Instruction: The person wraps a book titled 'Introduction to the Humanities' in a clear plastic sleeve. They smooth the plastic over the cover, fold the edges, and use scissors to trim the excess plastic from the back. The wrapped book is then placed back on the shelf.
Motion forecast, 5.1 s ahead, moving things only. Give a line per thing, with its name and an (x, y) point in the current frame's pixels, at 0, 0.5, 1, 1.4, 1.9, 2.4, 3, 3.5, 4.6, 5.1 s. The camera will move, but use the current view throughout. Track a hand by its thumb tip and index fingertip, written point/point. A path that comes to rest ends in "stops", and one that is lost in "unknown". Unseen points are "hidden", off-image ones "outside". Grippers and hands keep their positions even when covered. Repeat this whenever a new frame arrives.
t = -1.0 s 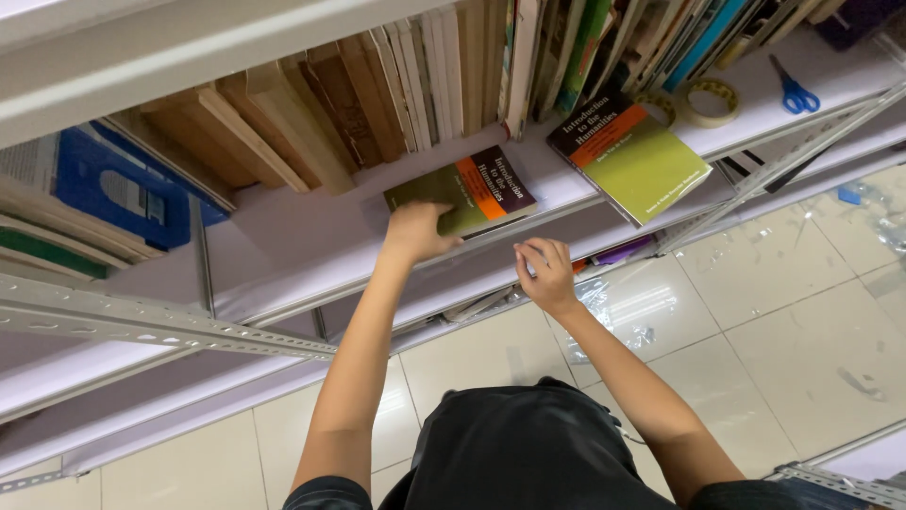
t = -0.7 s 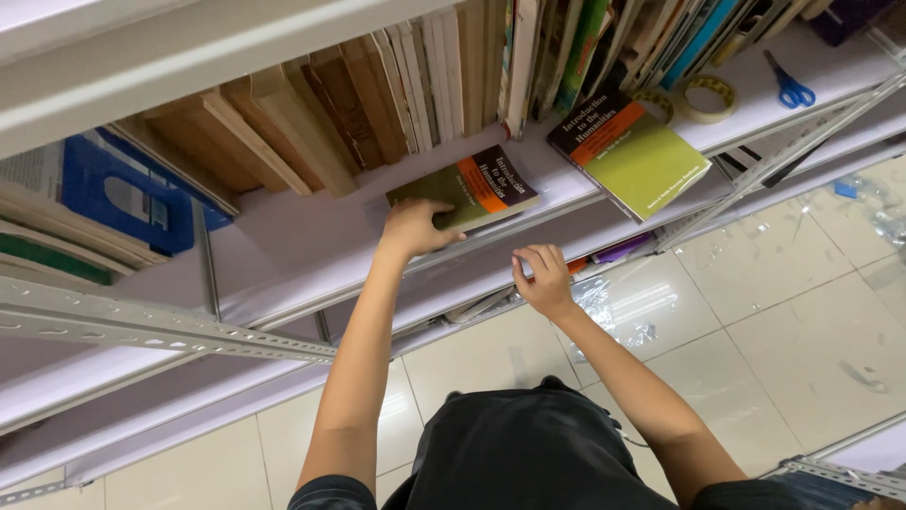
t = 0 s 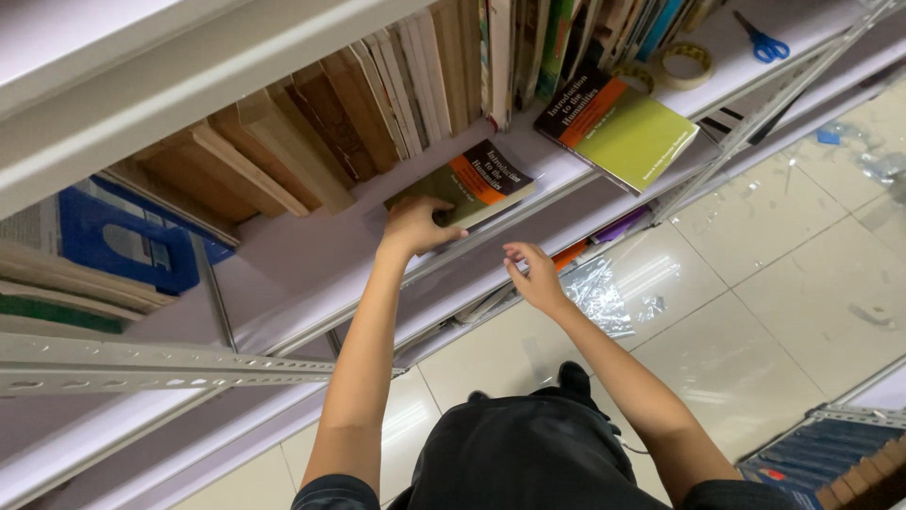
green and orange book in clear plastic sleeve: (459, 194) (461, 197) (460, 197) (456, 199) (454, 193) (460, 186) (461, 176) (462, 178) (461, 189) (461, 189)
lime green Introduction to the Humanities book: (616, 129) (616, 129) (616, 129) (616, 129) (616, 129) (616, 129) (616, 129) (616, 129) (603, 146) (536, 162)
left hand: (465, 237)/(447, 207) (464, 234)/(451, 206) (465, 226)/(451, 211) (454, 234)/(458, 216) (459, 244)/(460, 229) (460, 236)/(461, 222) (464, 228)/(465, 211) (464, 232)/(463, 216) (605, 173)/(595, 172) (543, 201)/(519, 194)
right hand: (506, 260)/(506, 247) (512, 255)/(513, 236) (504, 236)/(521, 225) (506, 236)/(493, 225) (501, 234)/(487, 219) (504, 229)/(494, 220) (489, 207)/(494, 203) (493, 220)/(490, 210) (655, 159)/(642, 150) (588, 176)/(571, 167)

